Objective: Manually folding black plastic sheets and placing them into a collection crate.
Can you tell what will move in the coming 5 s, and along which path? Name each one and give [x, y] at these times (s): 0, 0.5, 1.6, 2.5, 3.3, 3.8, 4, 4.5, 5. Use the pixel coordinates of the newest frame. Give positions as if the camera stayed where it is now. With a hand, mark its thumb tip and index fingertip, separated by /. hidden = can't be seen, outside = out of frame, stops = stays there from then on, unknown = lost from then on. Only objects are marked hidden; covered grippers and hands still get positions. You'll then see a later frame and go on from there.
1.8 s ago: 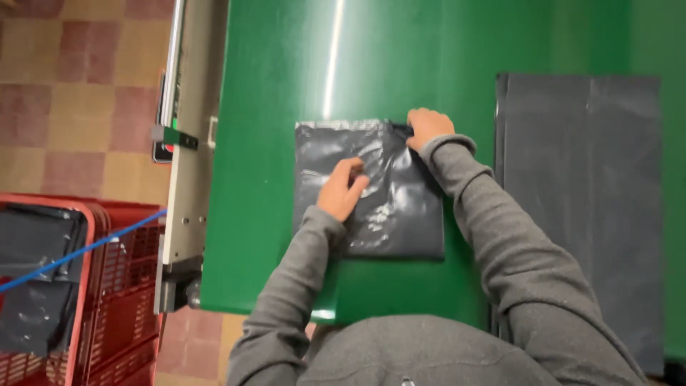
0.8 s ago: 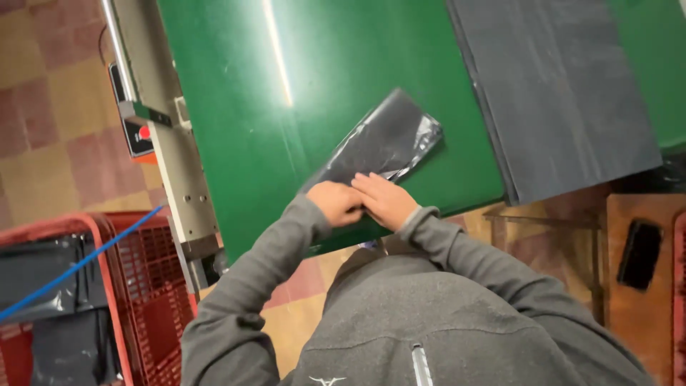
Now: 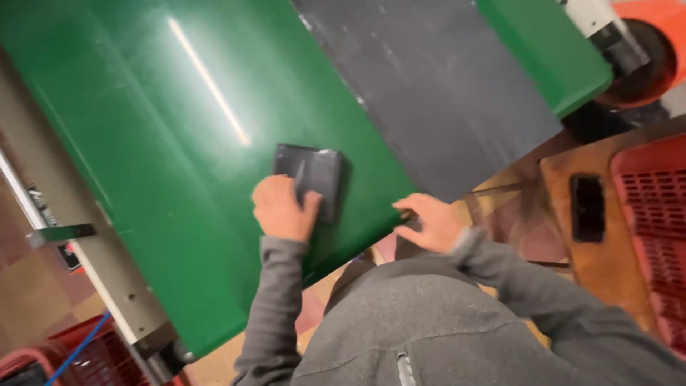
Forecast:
black plastic sheet: [429, 75] [420, 72] [401, 72] [417, 82] [459, 85] [328, 154] [316, 163] [354, 181] [516, 254]
left hand: [323, 196]/[301, 180] [457, 194]/[457, 180] [368, 36]/[346, 21] [396, 144]/[393, 134] [442, 67]/[424, 62] [297, 164]/[278, 162] [283, 170]/[260, 167] [335, 186]/[326, 174] [604, 267]/[630, 244]
right hand: [399, 222]/[397, 199] [545, 145]/[537, 134] [403, 1]/outside [456, 108]/[440, 90] [482, 88]/[477, 91] [353, 167]/[351, 140] [326, 179]/[327, 152] [354, 191]/[355, 135] [579, 264]/[603, 242]

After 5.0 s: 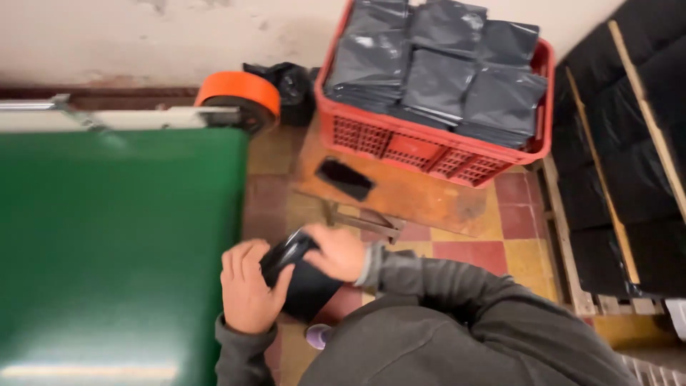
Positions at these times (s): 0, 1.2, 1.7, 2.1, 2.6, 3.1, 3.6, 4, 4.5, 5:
black plastic sheet: [300, 277] [382, 28] [394, 17] hidden hidden hidden hidden hidden hidden hidden
left hand: [284, 262]/[263, 245] [378, 34]/[388, 4] [384, 3]/outside [302, 229]/[302, 243] outside outside outside outside outside outside
right hand: [308, 253]/[303, 226] [396, 24]/[399, 16] outside [320, 187]/[309, 194] [203, 374]/[197, 376] outside outside [161, 380]/[156, 375] outside outside

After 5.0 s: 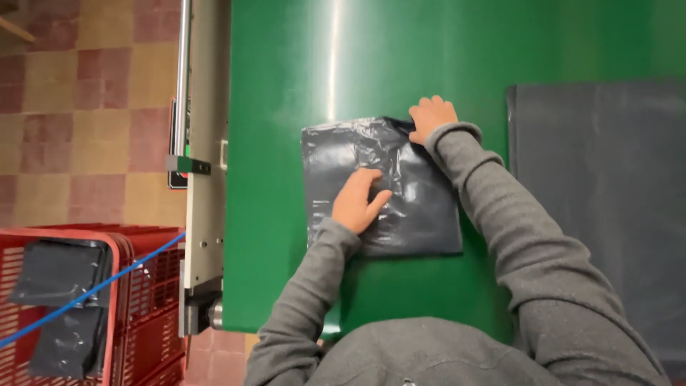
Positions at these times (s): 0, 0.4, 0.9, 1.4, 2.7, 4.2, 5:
black plastic sheet: [383, 188] [361, 230] [363, 244] [375, 243] [404, 247] stops
black plastic sheet: [611, 204] [611, 204] [611, 204] [611, 204] [566, 222] [531, 230] [554, 236]
left hand: [384, 191]/[374, 172] [284, 191]/[329, 188] [371, 220]/[363, 193] [331, 271]/[331, 264] [540, 360]/[564, 357] [478, 180]/[511, 187] [521, 293]/[526, 288]
right hand: [412, 133]/[414, 118] [427, 232]/[421, 232] [350, 233]/[361, 199] [362, 285]/[364, 248] [559, 376]/[568, 349] [665, 225]/[673, 221] [585, 306]/[584, 282]

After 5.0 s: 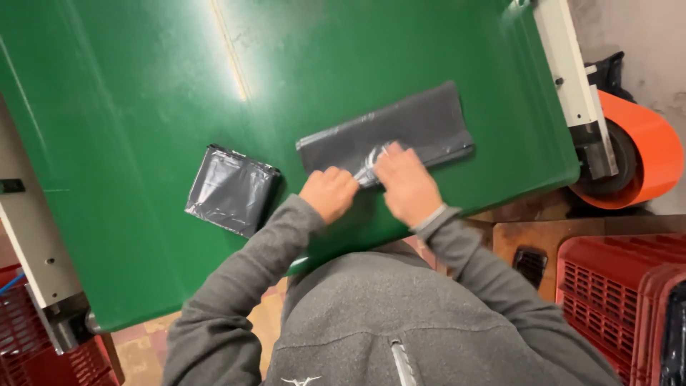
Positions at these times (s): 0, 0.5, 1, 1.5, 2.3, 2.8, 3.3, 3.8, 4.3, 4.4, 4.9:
black plastic sheet: [386, 135] [423, 142] [402, 160] [253, 175] [403, 342] outside hidden hidden hidden hidden hidden
black plastic sheet: hidden hidden hidden hidden hidden hidden hidden [11, 147] [97, 235] [110, 234] [100, 240]
left hand: [349, 195]/[350, 189] [403, 125]/[389, 129] [349, 183]/[339, 173] [222, 170]/[198, 162] [379, 324]/[387, 317] [389, 276]/[394, 259] [422, 331]/[428, 314] [273, 331]/[269, 322] [226, 289]/[194, 260] [238, 288]/[210, 254] [191, 311]/[180, 293]
right hand: [393, 186]/[382, 165] [441, 170]/[434, 162] [393, 177]/[404, 155] [271, 193]/[286, 167] [422, 316]/[443, 303] outside outside [326, 277]/[322, 260] [287, 217]/[293, 204] [281, 219]/[286, 213] [260, 268]/[255, 239]

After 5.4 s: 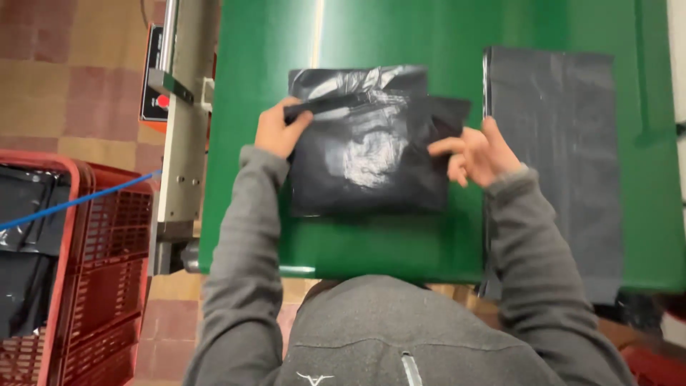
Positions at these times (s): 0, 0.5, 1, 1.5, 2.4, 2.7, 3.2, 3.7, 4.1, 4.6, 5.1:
black plastic sheet: [370, 145] [374, 129] [368, 158] [360, 169] [385, 189] [412, 197] [408, 191] stops
black plastic sheet: [555, 172] [555, 172] [555, 172] [555, 172] [555, 172] [555, 172] [547, 187] [507, 158] [493, 163] [516, 173] [534, 178]
left hand: [309, 118]/[304, 112] [317, 90]/[298, 72] [281, 122]/[329, 126] [314, 201]/[304, 172] [362, 179]/[346, 177] [431, 240]/[444, 211] [527, 296]/[538, 279] [488, 105]/[482, 100] [488, 95]/[473, 82] [445, 130]/[472, 143] [482, 215]/[481, 210]
right hand: [492, 119]/[442, 137] [405, 88]/[415, 57] [414, 143]/[409, 131] [399, 204]/[394, 190] [395, 215]/[393, 213] [446, 299]/[435, 288] [540, 308]/[548, 301] [619, 128]/[630, 112] [558, 114]/[574, 91] [598, 187]/[603, 180] [543, 224]/[544, 201]

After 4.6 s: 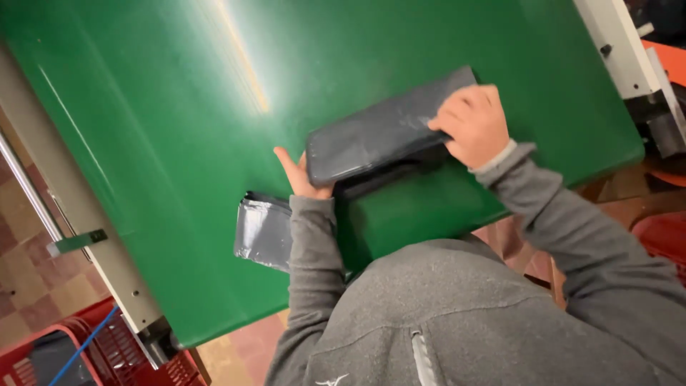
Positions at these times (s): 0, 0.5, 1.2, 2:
black plastic sheet: [388, 129] [407, 133] [451, 132] [322, 217]
left hand: [277, 147]/[326, 128] [368, 197]/[362, 195] [423, 125]/[405, 117] [279, 227]/[274, 218]
right hand: [439, 126]/[433, 120] [411, 189]/[397, 168] [479, 145]/[464, 141] [341, 207]/[328, 182]

